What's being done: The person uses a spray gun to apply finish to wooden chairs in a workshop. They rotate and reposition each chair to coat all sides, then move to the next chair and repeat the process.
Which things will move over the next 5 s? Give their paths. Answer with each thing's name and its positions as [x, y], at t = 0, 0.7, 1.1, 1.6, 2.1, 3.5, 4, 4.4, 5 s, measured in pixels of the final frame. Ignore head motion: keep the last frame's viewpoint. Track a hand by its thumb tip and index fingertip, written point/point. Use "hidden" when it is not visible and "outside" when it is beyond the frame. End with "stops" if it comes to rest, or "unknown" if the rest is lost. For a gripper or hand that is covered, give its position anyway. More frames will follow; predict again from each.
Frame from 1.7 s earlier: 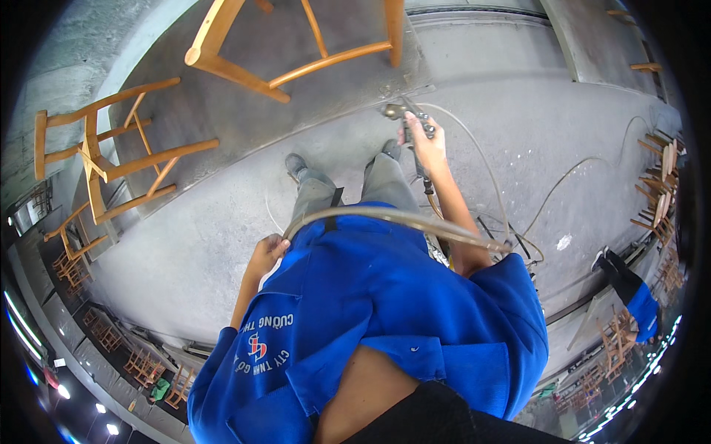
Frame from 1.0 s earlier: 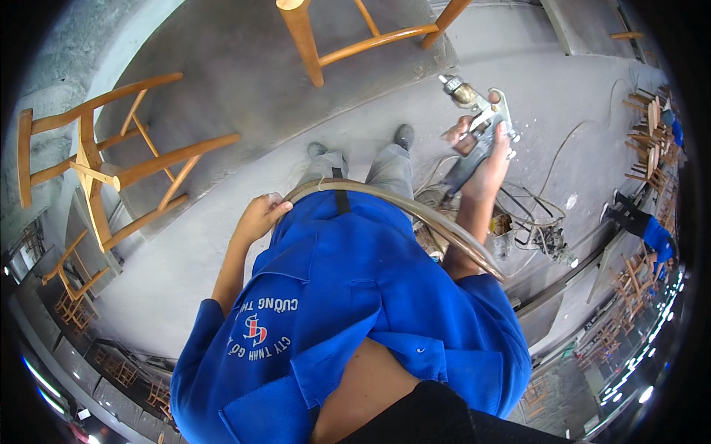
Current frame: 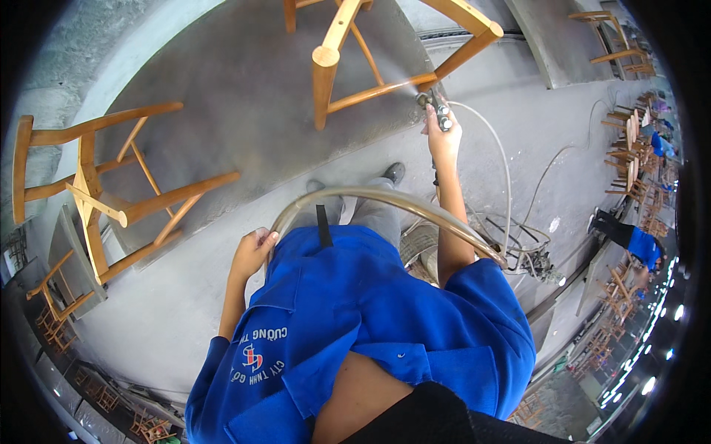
metal spray gun: [437, 105] [396, 44] [422, 82] [427, 78] [372, 63] outside hidden hidden hidden
translucent spray hose bundle: [383, 196] [373, 165] [362, 138] [392, 163] [352, 134] [350, 139] [354, 103] [418, 47] [375, 180]
left hand: [275, 234]/[270, 244] [274, 227]/[273, 241] [272, 229]/[270, 243] [304, 218]/[295, 218] [274, 218]/[270, 222] [243, 179]/[240, 183] [235, 180]/[233, 186] [246, 188]/[246, 186] [267, 199]/[259, 192]
right hand: [426, 108]/[431, 99] [387, 46]/[394, 32] [427, 72]/[423, 74] [443, 76]/[430, 73] [383, 58]/[374, 61] outside unknown

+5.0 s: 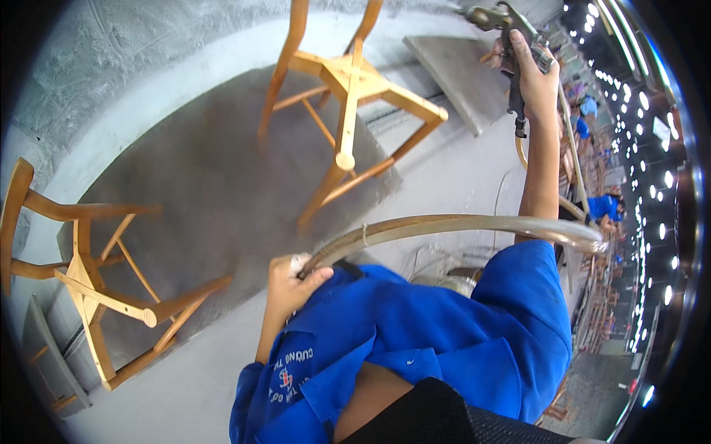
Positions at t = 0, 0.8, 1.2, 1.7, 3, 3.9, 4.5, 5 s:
metal spray gun: [514, 39] [496, 190] [471, 225] [482, 257] [524, 212] [557, 161] [569, 160] [564, 130]
translucent spray hose bundle: [444, 224] [456, 281] [473, 272] [484, 268] [528, 203] [558, 160] [548, 141] [550, 121]
left hand: [332, 271]/[316, 270] [387, 295]/[369, 288] [425, 297]/[400, 293] [450, 261]/[441, 244] [519, 168]/[511, 165] [548, 139]/[543, 137] [558, 130]/[555, 129] [552, 54]/[548, 49]
right hand: [509, 36]/[501, 38] [496, 193]/[491, 186] [478, 227]/[467, 223] [496, 255]/[482, 248] [528, 209]/[522, 211] [565, 165]/[556, 159] [576, 162]/[568, 160] [570, 132]/[562, 130]

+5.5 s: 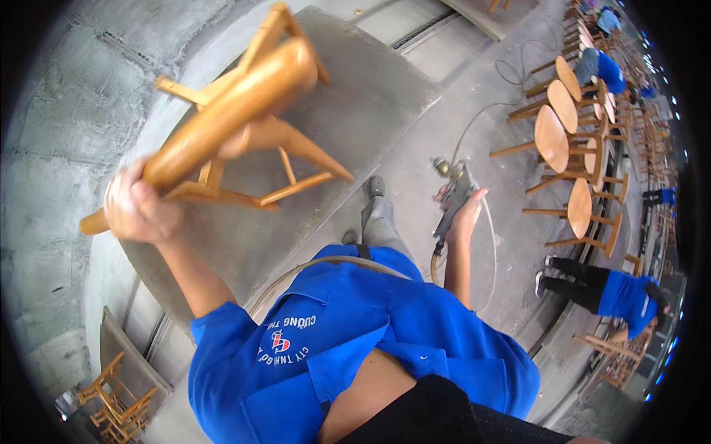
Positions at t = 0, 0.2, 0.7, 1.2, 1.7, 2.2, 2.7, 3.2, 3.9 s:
metal spray gun: [457, 189] [468, 111] [394, 29] [416, 96] [447, 87] [455, 113] [400, 146] [333, 188] [298, 226]
translucent spray hose bundle: [344, 260] [350, 223] [387, 169] [373, 185] [282, 296] [285, 302] [286, 322] [345, 326] [314, 322]
wooden chair frame: [239, 122] [262, 112] [253, 96] [269, 60] [263, 57] [250, 114] [243, 121] stops
left hand: [137, 169]/[145, 149] [112, 159]/[132, 135] [103, 204]/[134, 169] [92, 126]/[111, 107] outside [310, 55]/[276, 49] [271, 216]/[275, 219] [334, 341]/[349, 345] [311, 348]/[322, 346]
right hand: [485, 188]/[453, 182] [497, 101]/[464, 100] [417, 12]/[388, 23] [425, 65]/[414, 80] [451, 68]/[443, 85] [464, 93]/[454, 109] [398, 121]/[394, 139] [325, 165]/[329, 184] [282, 210]/[288, 227]

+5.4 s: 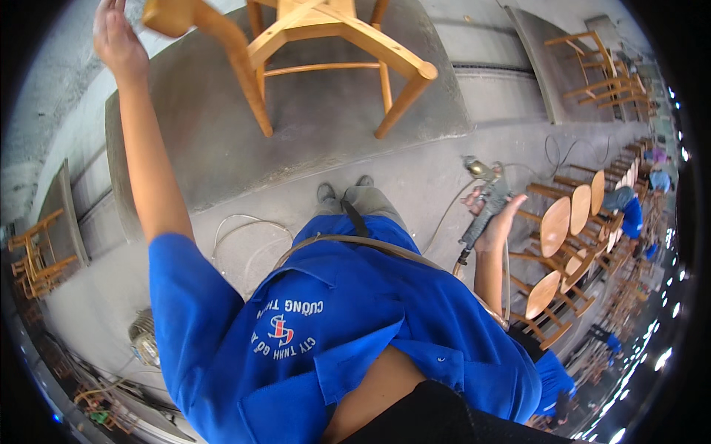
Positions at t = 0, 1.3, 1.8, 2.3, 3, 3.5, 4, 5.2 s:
metal spray gun: [489, 194] [456, 163] [450, 115] [366, 139] [394, 131] [449, 91] [327, 62] [351, 81]
translucent spray hose bundle: [372, 243] [423, 170] [378, 224] [394, 233] [370, 233] [346, 227] [309, 191] [315, 189]
wooden chair frame: [311, 28] hidden hidden [293, 23] outside outside [254, 16] [250, 20]
right hand: [521, 199]/[485, 182] [478, 167]/[447, 169] [453, 126]/[452, 106] [378, 180]/[349, 129] [416, 166]/[391, 113] [461, 108]/[448, 91] [360, 55]/[323, 53] [379, 79]/[345, 80]

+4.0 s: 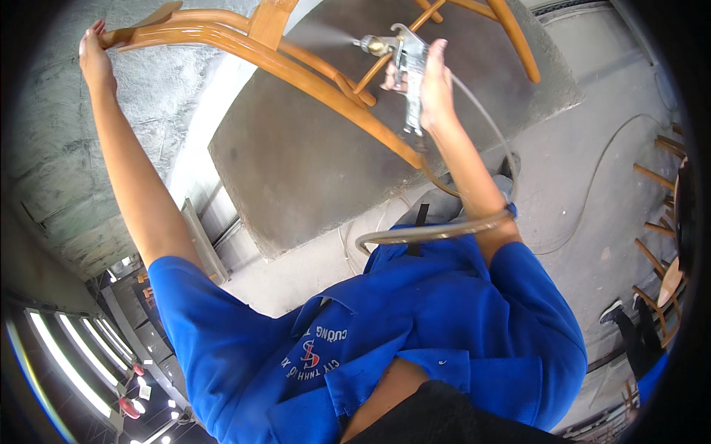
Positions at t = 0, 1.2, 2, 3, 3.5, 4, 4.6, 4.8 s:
metal spray gun: [408, 64] [447, 85] [492, 84] [574, 220] [540, 200] [571, 46] [545, 87] [553, 125]
translucent spray hose bundle: [433, 232] [438, 238] [458, 269] [478, 287] [511, 226] [520, 224] [521, 161] [520, 178]
wooden chair frame: [294, 39] [291, 46] [300, 31] [371, 78] [381, 78] [390, 57] [342, 21] [328, 30]
left hand: [89, 33]/[102, 18] [90, 64]/[95, 42] [103, 87]/[97, 70] [110, 94]/[112, 57] [211, 78]/[179, 60] [233, 117]/[167, 126] outside/[96, 7] [280, 94]/[244, 110]
right hand: [442, 42]/[397, 53] [482, 76]/[440, 84] [549, 79]/[480, 69] [616, 241]/[575, 196] [558, 188]/[535, 193] [612, 59]/[561, 29] [562, 74]/[543, 81] [562, 105]/[550, 117]

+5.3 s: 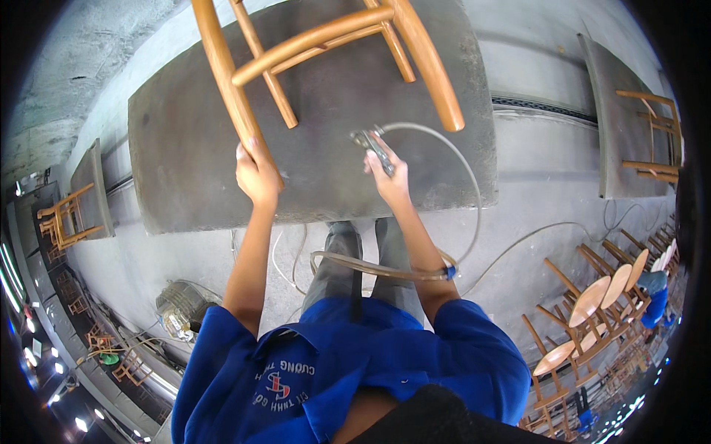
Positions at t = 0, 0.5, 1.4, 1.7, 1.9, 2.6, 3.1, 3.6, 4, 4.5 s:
metal spray gun: [377, 151] [420, 137] [363, 175] [284, 124] [285, 91] [383, 144] [346, 69] [357, 100] [377, 183] [319, 199]
translucent spray hose bundle: [378, 270] [376, 219] [337, 293] [315, 233] [309, 226] [332, 222] [330, 198] [316, 175] [354, 219] [302, 331]
wooden chair frame: [311, 33] [307, 34] [302, 47] [296, 70] [291, 72] [256, 47] [252, 48] [250, 50] [274, 31] [277, 28]
left hand: [252, 139]/[249, 139] [237, 114]/[238, 119] [254, 165]/[246, 158] [254, 189]/[250, 170] [251, 194]/[249, 174] [248, 202]/[247, 184] [248, 204]/[246, 189] [246, 204]/[248, 192] [270, 195]/[255, 183] [287, 205]/[269, 191]
right hand: [367, 154]/[371, 136] [437, 123]/[424, 121] [362, 173]/[356, 168] [296, 103]/[285, 106] [300, 85]/[287, 86] [401, 140]/[388, 136] [366, 69]/[347, 59] [376, 97]/[362, 90] [392, 173]/[377, 178] [358, 241]/[322, 176]

